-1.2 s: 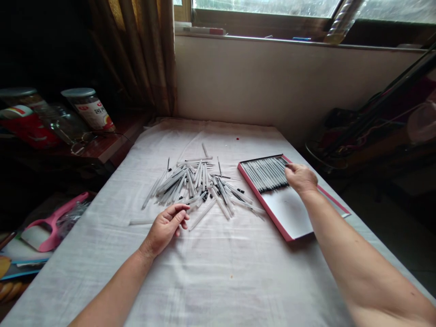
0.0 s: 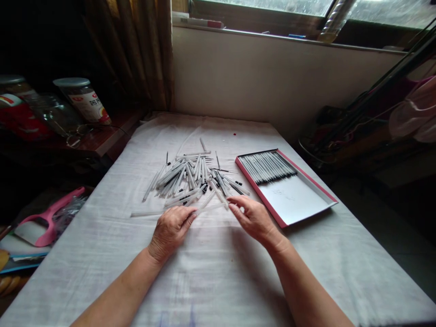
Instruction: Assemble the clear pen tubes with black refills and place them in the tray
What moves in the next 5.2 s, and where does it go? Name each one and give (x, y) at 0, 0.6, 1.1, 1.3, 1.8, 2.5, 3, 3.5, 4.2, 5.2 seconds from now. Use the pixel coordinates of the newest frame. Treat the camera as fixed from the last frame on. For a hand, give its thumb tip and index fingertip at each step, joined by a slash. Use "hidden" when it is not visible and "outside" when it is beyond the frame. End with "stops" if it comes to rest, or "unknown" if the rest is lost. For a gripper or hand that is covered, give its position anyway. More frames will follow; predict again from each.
clear pen tube: (213, 204) (193, 201) (192, 200) (192, 199) (192, 199) (204, 205) (199, 198) (202, 201) (209, 204) (210, 204)
black pen refill: hidden (244, 194) (250, 196) (246, 190) (233, 191) (213, 200) hidden hidden hidden hidden
small black pen end plug: hidden hidden hidden hidden hidden hidden (238, 182) (229, 193) (226, 200) (227, 202)
left hand: (194, 216)/(197, 211) (184, 209)/(189, 201) (186, 205)/(186, 200) (187, 206)/(187, 202) (186, 207)/(187, 202) (190, 215)/(192, 209) (190, 211)/(190, 206) (190, 213)/(192, 206) (189, 214)/(195, 209) (190, 215)/(195, 209)
right hand: (231, 206)/(227, 202) (256, 204)/(256, 207) (270, 186)/(269, 186) (272, 182)/(273, 184) (260, 182)/(262, 184) (227, 189)/(222, 182) (242, 183)/(244, 187) (230, 195)/(229, 194) (227, 202)/(225, 200) (227, 204)/(226, 206)

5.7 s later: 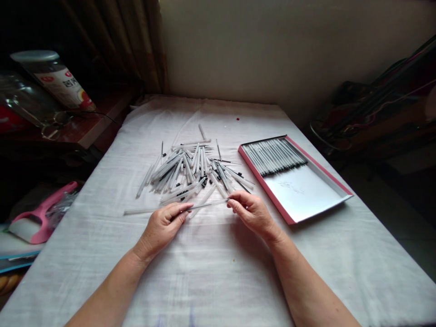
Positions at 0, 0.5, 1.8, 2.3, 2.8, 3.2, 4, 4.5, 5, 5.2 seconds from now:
clear pen tube: (208, 204) (206, 202) (211, 197) (215, 195) (214, 197) (210, 201) (213, 203) (210, 201) (218, 196) (217, 196)
right hand: (229, 202)/(227, 203) (228, 201)/(226, 198) (233, 195)/(232, 195) (242, 193)/(239, 190) (241, 194)/(238, 192) (232, 198)/(230, 197) (233, 194)/(237, 214) (227, 202)/(225, 207) (231, 198)/(229, 204) (230, 199)/(229, 204)

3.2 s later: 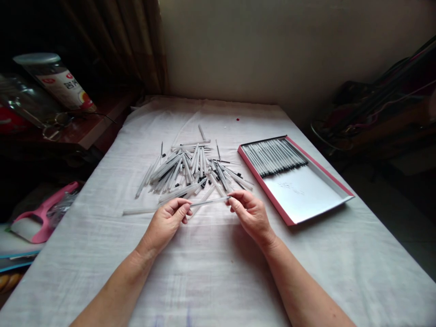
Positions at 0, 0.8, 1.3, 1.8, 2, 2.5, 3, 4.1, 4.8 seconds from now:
clear pen tube: (208, 202) (211, 204) (208, 202) (216, 196) (215, 197) (219, 192) (212, 199) (206, 207) (295, 147)
clear pen cap: hidden hidden hidden hidden hidden (177, 172) (188, 198) (193, 208) hidden
left hand: (193, 205)/(191, 206) (192, 209)/(193, 207) (187, 202)/(189, 197) (179, 170)/(181, 165) (180, 169)/(182, 165) (181, 176)/(181, 171) (189, 201)/(187, 196) (194, 209)/(191, 207) (192, 198)/(190, 192)
right hand: (230, 199)/(228, 198) (231, 194)/(235, 215) (225, 203)/(223, 207) (229, 199)/(227, 205) (229, 199)/(227, 205) (232, 197)/(229, 197) (229, 201)/(226, 200) (220, 208)/(215, 209) (302, 150)/(302, 150)

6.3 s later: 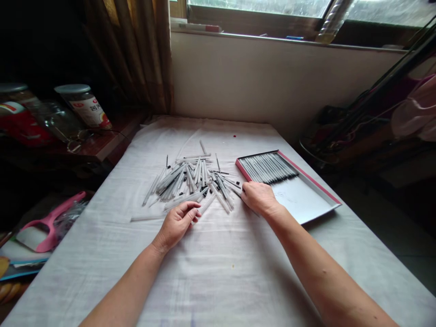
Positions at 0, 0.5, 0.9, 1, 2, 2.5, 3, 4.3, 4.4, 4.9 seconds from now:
clear pen tube: (237, 190) (213, 204) (217, 208) (208, 206) (205, 203) (205, 206) (203, 200) (209, 204) stops
black pen refill: (245, 195) (245, 195) (245, 195) (242, 196) (247, 195) (238, 199) (210, 195) hidden hidden hidden
right hand: (244, 191)/(245, 193) (225, 211)/(221, 211) (234, 205)/(229, 203) (244, 200)/(241, 198) (255, 194)/(244, 194) (246, 194)/(236, 196) (224, 195)/(218, 187) (223, 203)/(220, 200) (223, 203)/(220, 200) (224, 206)/(219, 204)

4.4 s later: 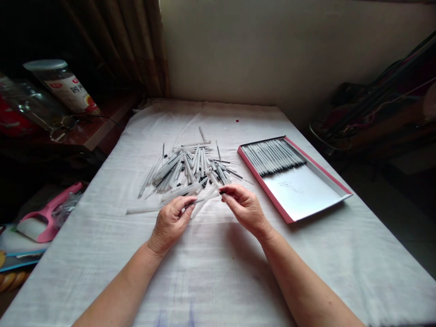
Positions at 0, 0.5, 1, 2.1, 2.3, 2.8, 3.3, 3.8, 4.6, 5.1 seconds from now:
clear pen tube: (206, 198) (207, 200) (209, 203) (208, 198) (208, 198) (208, 198) (207, 199) (209, 199) (234, 191) (234, 191)
small black pen end plug: (221, 193) (220, 195) (223, 201) (227, 196) (227, 196) hidden hidden hidden hidden hidden
left hand: (193, 207)/(197, 201) (193, 208)/(199, 202) (194, 209)/(200, 204) (190, 204)/(192, 200) (190, 205)/(193, 200) (190, 205)/(192, 201) (191, 208)/(191, 202) (191, 204)/(192, 202) (204, 165)/(212, 169) (208, 170)/(210, 169)
right hand: (222, 196)/(219, 193) (223, 198)/(217, 196) (224, 196)/(223, 208) (229, 194)/(228, 200) (229, 196)/(227, 194) (229, 195)/(227, 198) (229, 193)/(228, 198) (228, 192)/(227, 197) (249, 195)/(244, 194) (249, 196)/(244, 195)

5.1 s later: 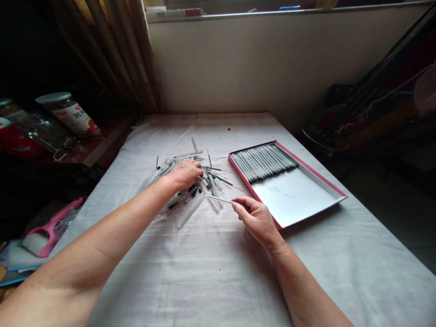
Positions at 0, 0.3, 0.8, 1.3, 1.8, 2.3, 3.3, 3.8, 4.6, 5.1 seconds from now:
clear pen tube: (220, 199) (220, 200) (223, 197) (220, 203) (210, 212) (207, 215) (211, 203) (284, 151) (282, 152) hidden
clear pen cap: hidden hidden (199, 179) (196, 200) (191, 213) (191, 214) hidden hidden hidden hidden
left hand: (199, 179)/(201, 178) (198, 180)/(200, 179) (199, 183)/(200, 181) (192, 205)/(195, 201) (189, 218)/(191, 213) (191, 216)/(188, 213) (187, 209)/(186, 202) (183, 206)/(184, 203) stops
right hand: (233, 204)/(231, 203) (233, 204)/(230, 204) (236, 202)/(233, 201) (235, 206)/(232, 204) (228, 213)/(224, 212) (222, 217)/(215, 215) (229, 204)/(226, 203) (292, 154)/(292, 153) (286, 159)/(285, 159) (248, 161)/(246, 160)

